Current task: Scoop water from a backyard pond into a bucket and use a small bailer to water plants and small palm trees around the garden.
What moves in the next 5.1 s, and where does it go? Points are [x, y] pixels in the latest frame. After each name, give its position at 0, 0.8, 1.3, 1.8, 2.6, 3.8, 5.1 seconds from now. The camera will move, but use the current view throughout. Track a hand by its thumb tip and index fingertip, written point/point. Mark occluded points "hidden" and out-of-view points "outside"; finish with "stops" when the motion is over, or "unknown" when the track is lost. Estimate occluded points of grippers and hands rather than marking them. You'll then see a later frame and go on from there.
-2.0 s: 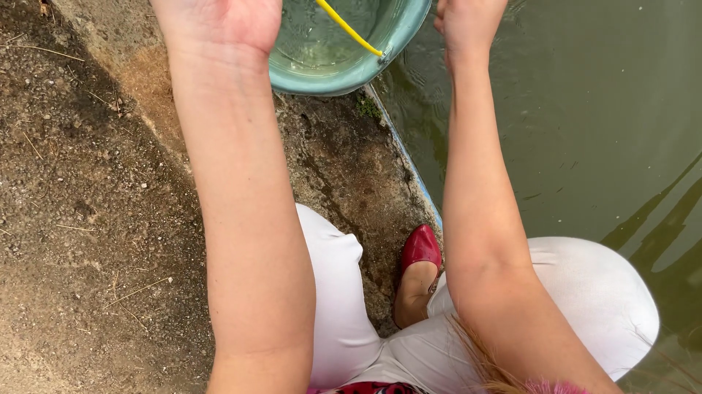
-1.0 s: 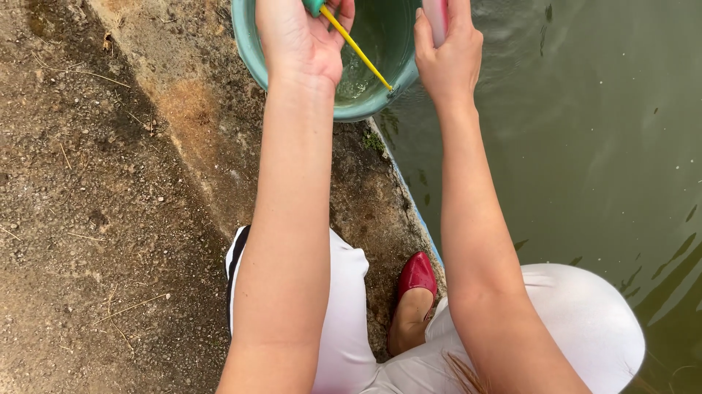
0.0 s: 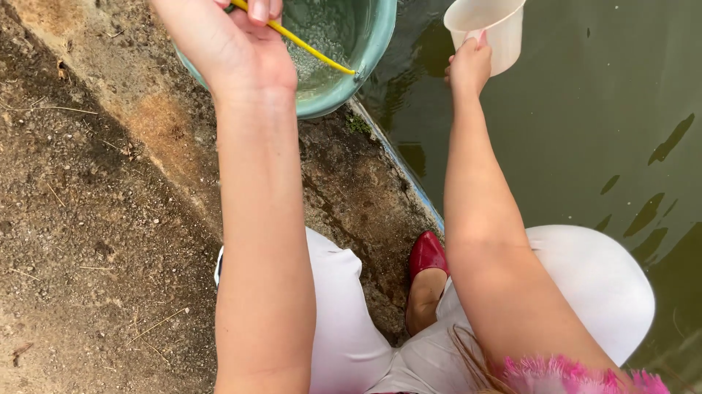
green plastic bucket with yellow handle: [306, 24] [326, 51] [320, 45] outside outside hidden hidden
white plastic bailer with pink handle: [486, 31] [408, 72] [419, 21] outside outside hidden hidden
right hand: [472, 39]/[466, 44] [416, 83]/[407, 89] [437, 12]/[428, 20] outside outside unknown

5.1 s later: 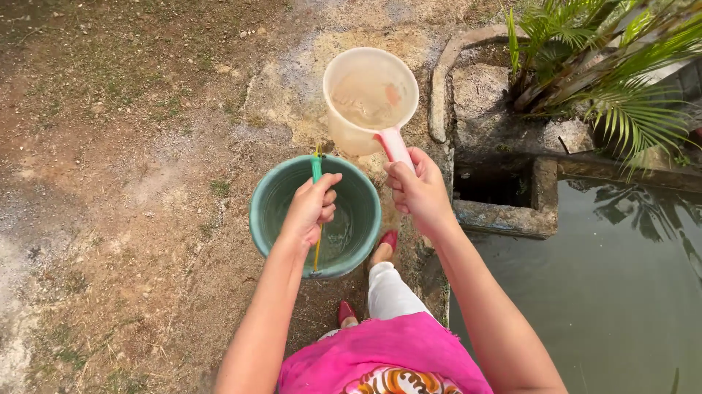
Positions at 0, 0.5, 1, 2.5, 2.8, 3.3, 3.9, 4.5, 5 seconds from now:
green plastic bucket with yellow handle: [316, 217] [358, 90] outside outside outside outside outside outside outside
white plastic bailer with pink handle: [371, 100] [442, 6] outside outside outside outside outside outside outside
left hand: [335, 176]/[340, 179] [356, 60]/[347, 67] outside outside outside outside outside outside outside
right hand: [389, 164]/[393, 162] [444, 56]/[446, 57] outside outside outside outside outside outside outside

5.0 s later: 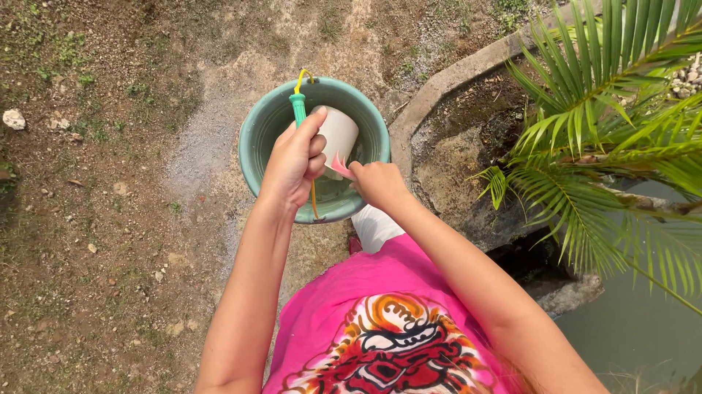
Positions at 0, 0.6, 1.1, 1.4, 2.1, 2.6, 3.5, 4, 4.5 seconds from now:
green plastic bucket with yellow handle: [314, 150] outside outside outside outside outside outside outside outside
white plastic bailer with pink handle: [333, 138] outside outside outside outside outside outside outside outside
left hand: [321, 113]/[314, 128] outside outside outside outside outside outside outside outside
right hand: [357, 181]/[358, 172] outside outside outside outside outside outside outside outside

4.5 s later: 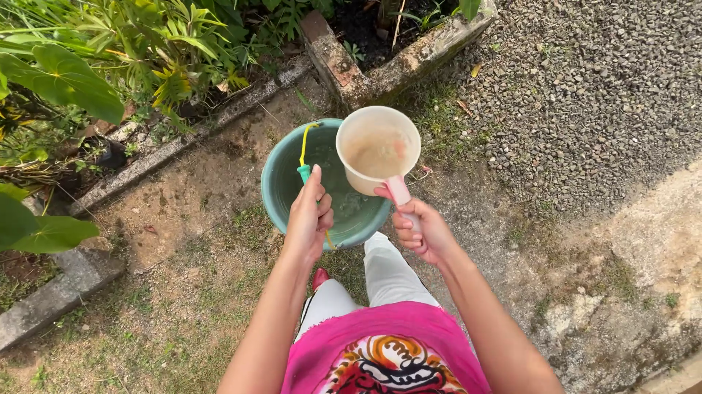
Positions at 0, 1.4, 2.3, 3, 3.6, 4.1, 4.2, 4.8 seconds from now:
green plastic bucket with yellow handle: [329, 186] [366, 80] [346, 91] [329, 144] [319, 162] [319, 155] [313, 155] [274, 147]
white plastic bailer with pink handle: [377, 149] outside [408, 48] [428, 134] [443, 113] [429, 114] [413, 120] [351, 139]
left hand: [315, 170]/[318, 196] [365, 71]/[363, 90] [353, 56]/[347, 79] [343, 107]/[337, 131] [200, 164]/[206, 174] [257, 194]/[222, 183] [258, 190]/[232, 179] [250, 154]/[241, 139]
right hand: [404, 208]/[378, 193] outside [393, 126]/[403, 115] [386, 174]/[394, 171] [394, 192]/[401, 174] [390, 176]/[392, 164] [386, 180]/[382, 170] [366, 178]/[354, 183]

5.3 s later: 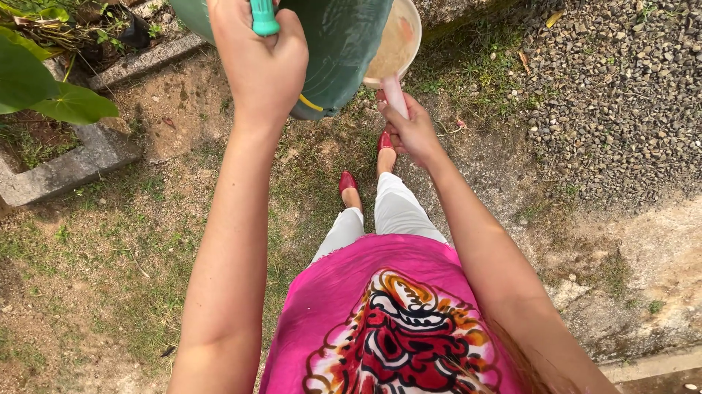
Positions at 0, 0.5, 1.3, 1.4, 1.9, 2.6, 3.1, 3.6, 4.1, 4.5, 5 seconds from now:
green plastic bucket with yellow handle: [313, 44] outside outside outside outside outside outside outside outside outside outside
white plastic bailer with pink handle: [392, 42] [430, 31] outside outside outside outside [419, 26] [375, 26] [381, 14] [468, 25] outside
left hand: [280, 13]/[272, 10] outside outside outside outside outside outside [355, 52]/[349, 0] [356, 43]/outside outside outside
right hand: [381, 106]/[379, 96] [413, 97]/[407, 85] outside outside outside [528, 10]/[507, 21] [430, 73]/[413, 82] [380, 71]/[364, 79] [388, 72]/[371, 79] [460, 64]/[448, 61] outside

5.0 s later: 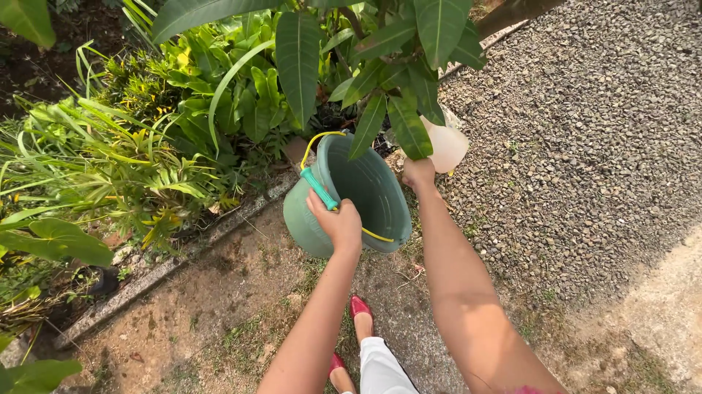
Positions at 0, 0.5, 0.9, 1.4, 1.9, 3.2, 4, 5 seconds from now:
green plastic bucket with yellow handle: [348, 197] [356, 183] [349, 197] [285, 288] outside outside outside outside
white plastic bailer with pink handle: [441, 142] [451, 108] [435, 149] [370, 271] [316, 360] outside outside hidden
left hand: [345, 199]/[315, 183] [361, 182]/[327, 166] [349, 200]/[312, 187] [285, 300]/[254, 280] outside outside outside outside
right hand: [407, 158]/[409, 159] [400, 140]/[409, 125] [415, 169]/[413, 173] [370, 302]/[371, 308] outside outside outside unknown

